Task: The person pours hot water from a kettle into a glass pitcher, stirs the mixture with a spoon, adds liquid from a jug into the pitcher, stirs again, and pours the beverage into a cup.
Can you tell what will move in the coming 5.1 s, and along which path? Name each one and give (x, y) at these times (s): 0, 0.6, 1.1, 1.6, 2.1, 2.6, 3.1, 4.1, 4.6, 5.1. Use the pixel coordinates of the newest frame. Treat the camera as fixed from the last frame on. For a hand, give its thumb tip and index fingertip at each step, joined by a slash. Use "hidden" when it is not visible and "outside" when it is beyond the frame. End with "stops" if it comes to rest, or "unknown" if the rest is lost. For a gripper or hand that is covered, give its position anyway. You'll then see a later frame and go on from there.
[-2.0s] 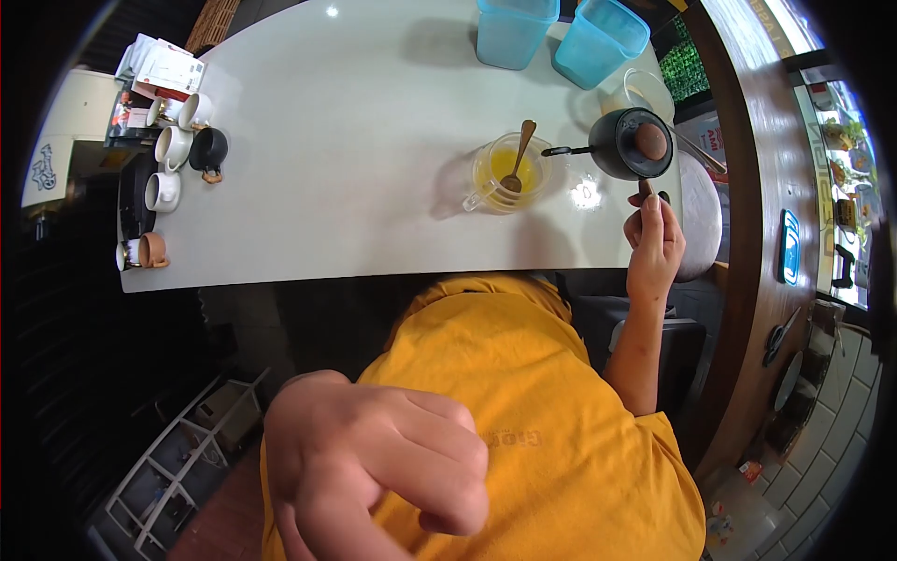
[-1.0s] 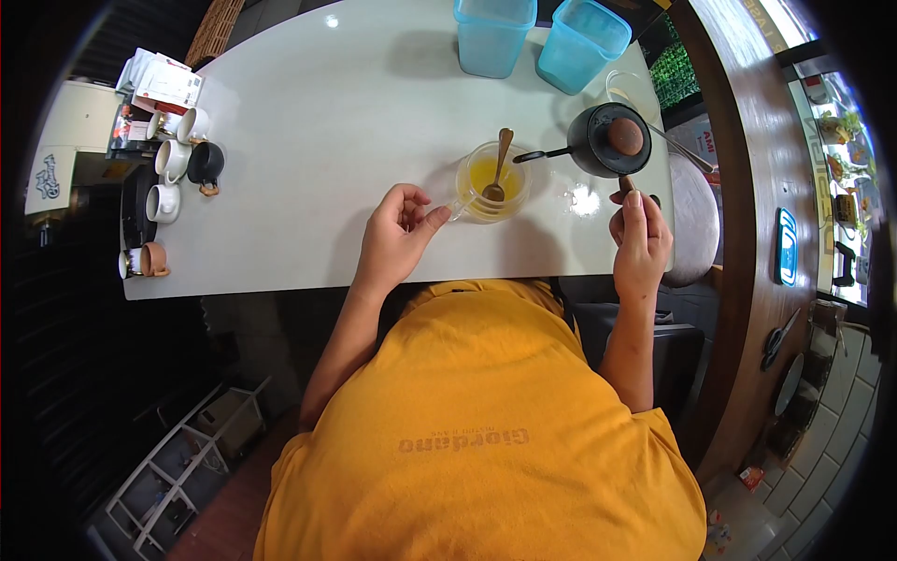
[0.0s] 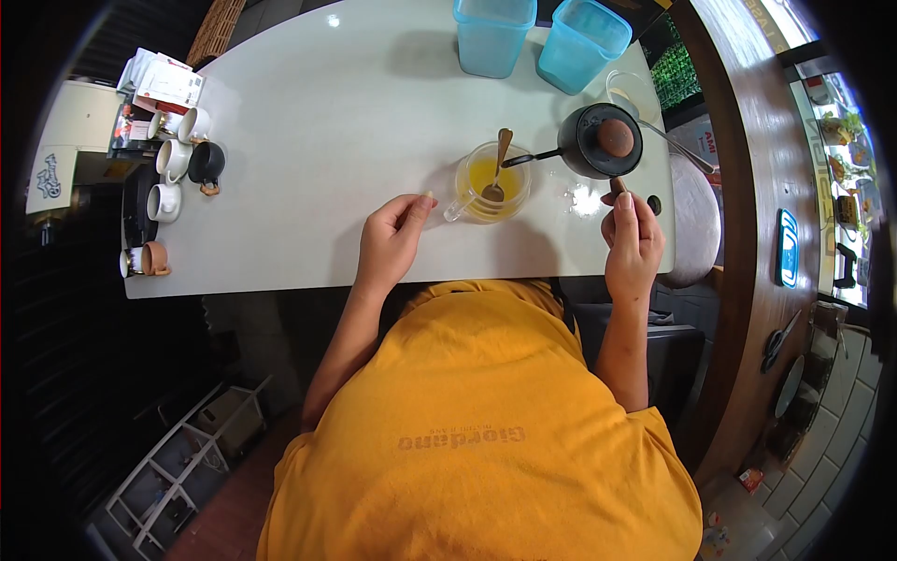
black gooseneck kettle: (598, 142) (596, 140) (603, 141) (609, 135) (611, 137) (611, 127) (610, 122) (592, 141) stops
right hand: (624, 195)/(605, 197) (622, 196)/(604, 197) (628, 196)/(610, 194) (635, 189)/(618, 185) (640, 191)/(618, 194) (639, 179)/(618, 181) (637, 173)/(616, 177) (617, 195)/(601, 192) stops

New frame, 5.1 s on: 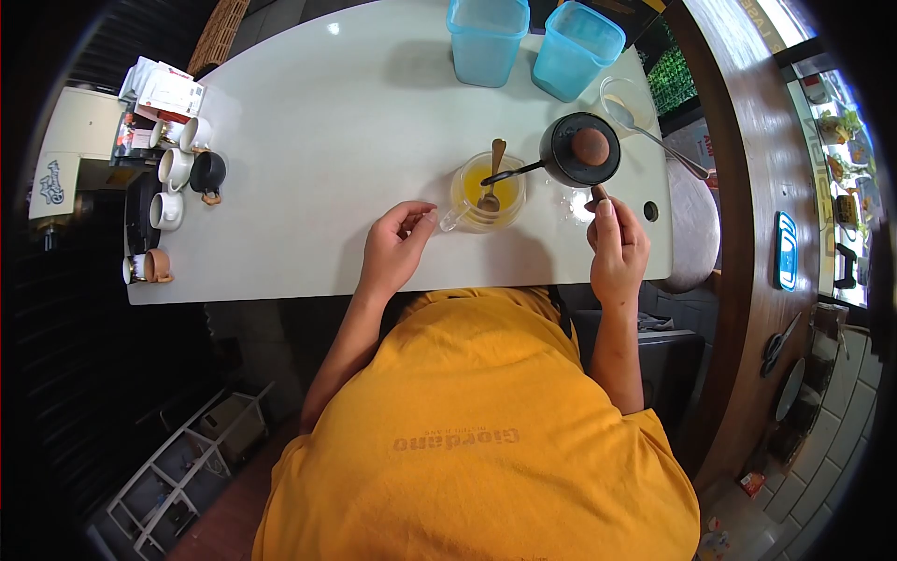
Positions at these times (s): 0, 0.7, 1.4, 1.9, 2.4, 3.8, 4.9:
black gooseneck kettle: (579, 150) (593, 150) (602, 155) (604, 158) (599, 145) (606, 132) (591, 160)
right hand: (603, 204)/(589, 200) (618, 203)/(602, 202) (626, 207)/(609, 206) (627, 211)/(610, 208) (623, 197)/(607, 197) (631, 183)/(614, 187) (615, 211)/(600, 210)

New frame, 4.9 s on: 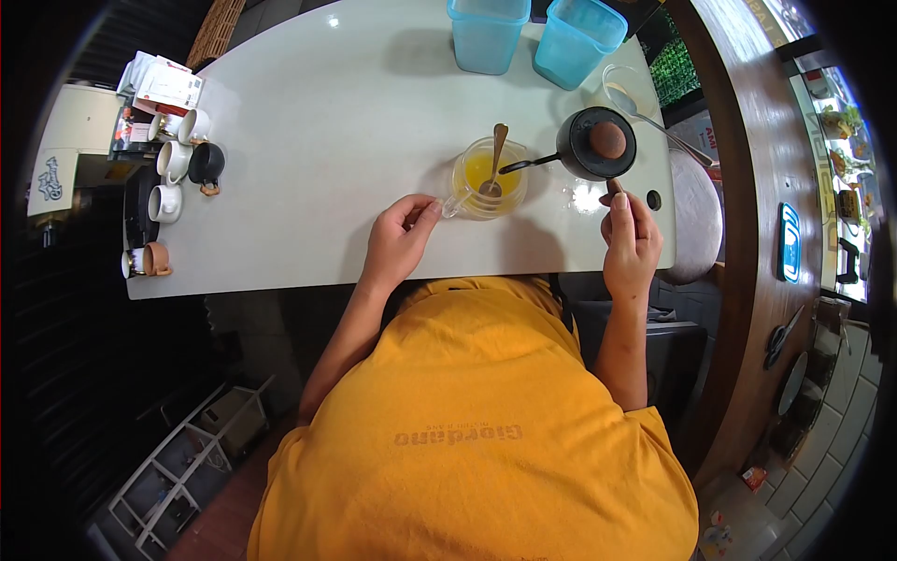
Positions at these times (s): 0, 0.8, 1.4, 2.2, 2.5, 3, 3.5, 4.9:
black gooseneck kettle: (594, 144) (619, 169) (613, 166) stops
metal spoon: (495, 161) (495, 161) (495, 161) (495, 161) (487, 169) (488, 179) (480, 184) (476, 168)
right hand: (620, 196)/(604, 195) (641, 206)/(622, 207) (629, 203)/(608, 207) (548, 177)/(570, 145) (488, 150)/(498, 134) (493, 162)/(498, 160) (486, 175)/(484, 172) (493, 180)/(487, 172)

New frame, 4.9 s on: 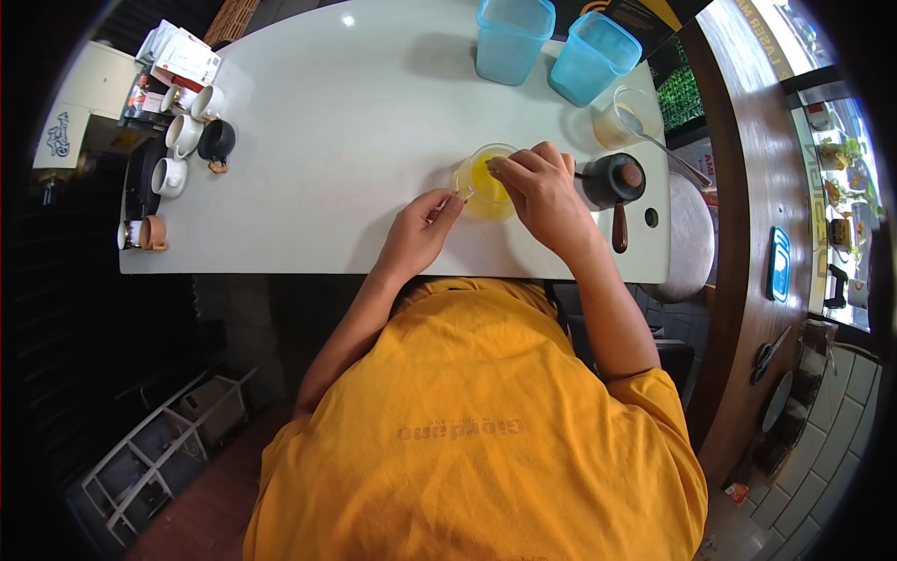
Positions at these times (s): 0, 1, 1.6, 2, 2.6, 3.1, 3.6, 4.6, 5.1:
metal spoon: (493, 168) (503, 168) (510, 195) (500, 178) (507, 189) (509, 191) (500, 175) (512, 192) (527, 181)
left hand: (458, 202)/(461, 205) (459, 205)/(459, 205) (470, 208)/(465, 202) (469, 209)/(466, 202) (468, 211)/(464, 201) (469, 208)/(465, 200) (468, 209)/(465, 201) (470, 209)/(465, 202) (446, 198)/(441, 211)
right hand: (508, 182)/(503, 173) (519, 181)/(511, 169) (524, 194)/(524, 187) (516, 189)/(511, 181) (521, 189)/(520, 178) (524, 187)/(523, 180) (512, 189)/(509, 177) (527, 186)/(527, 178) (548, 221)/(546, 207)

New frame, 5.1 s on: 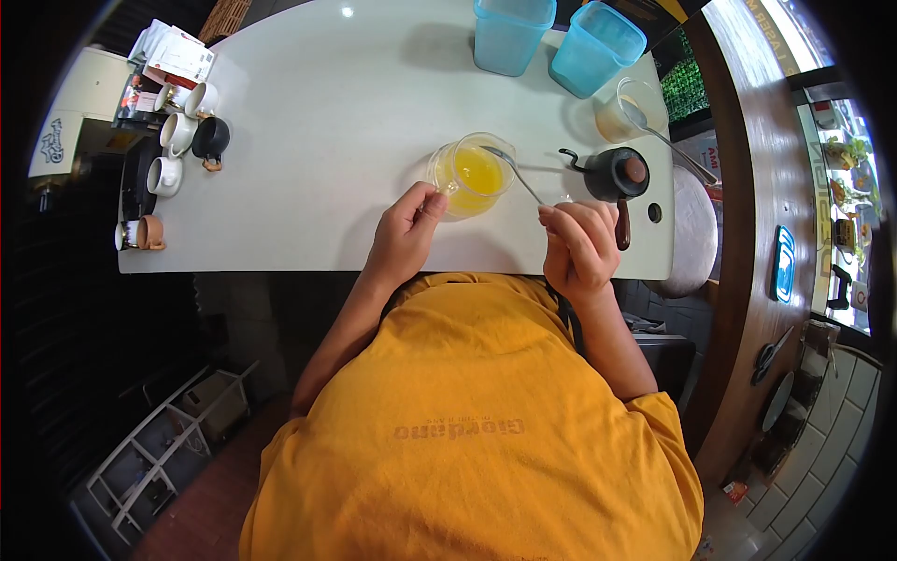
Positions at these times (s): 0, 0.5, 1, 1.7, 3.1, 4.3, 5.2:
small glass pitcher: (472, 174) (482, 175) (482, 169) (452, 146) (619, 391) (602, 447) (538, 425)
metal spoon: (524, 182) (532, 195) (581, 208) (559, 207) stops
translucent plastic jug with flower print: (729, 534) (729, 534) (729, 534) (729, 534) (729, 534) (731, 526) (666, 518)
left hand: (443, 195)/(438, 208) (444, 194)/(441, 213) (438, 185)/(438, 206) (399, 165)/(398, 187) (594, 380)/(559, 386) (572, 444)/(544, 450) (493, 426)/(460, 434)
right hand: (548, 220)/(546, 206) (566, 245)/(565, 237) (605, 255)/(610, 241) (571, 241)/(575, 238) (670, 542)/(675, 539) outside unknown

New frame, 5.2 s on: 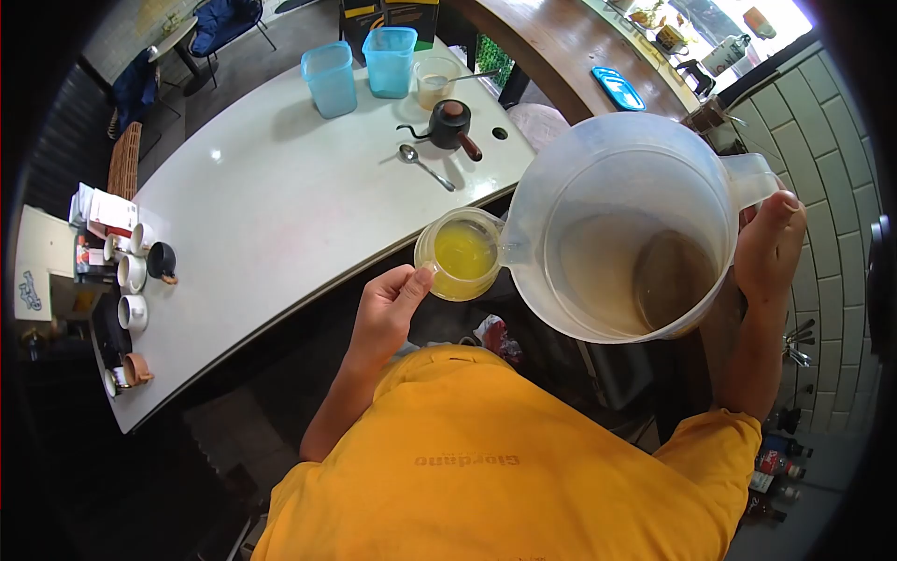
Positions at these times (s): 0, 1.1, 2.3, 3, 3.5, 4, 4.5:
small glass pitcher: (461, 252) (454, 266) (473, 264) (481, 264) stops
translucent plastic jug with flower print: (624, 229) (600, 227) (611, 229) (617, 228) stops
left hand: (427, 270)/(415, 305) (427, 284)/(414, 319) (443, 281)/(436, 313) (451, 281)/(451, 309) (459, 281)/(447, 314) (461, 280)/(453, 310) (460, 278)/(456, 309)
right hand: (788, 190)/(743, 209) (740, 152)/(725, 197) (741, 159)/(732, 202) (739, 163)/(734, 203) (733, 171)/(728, 206) (730, 175)/(726, 208) (725, 178)/(714, 198)

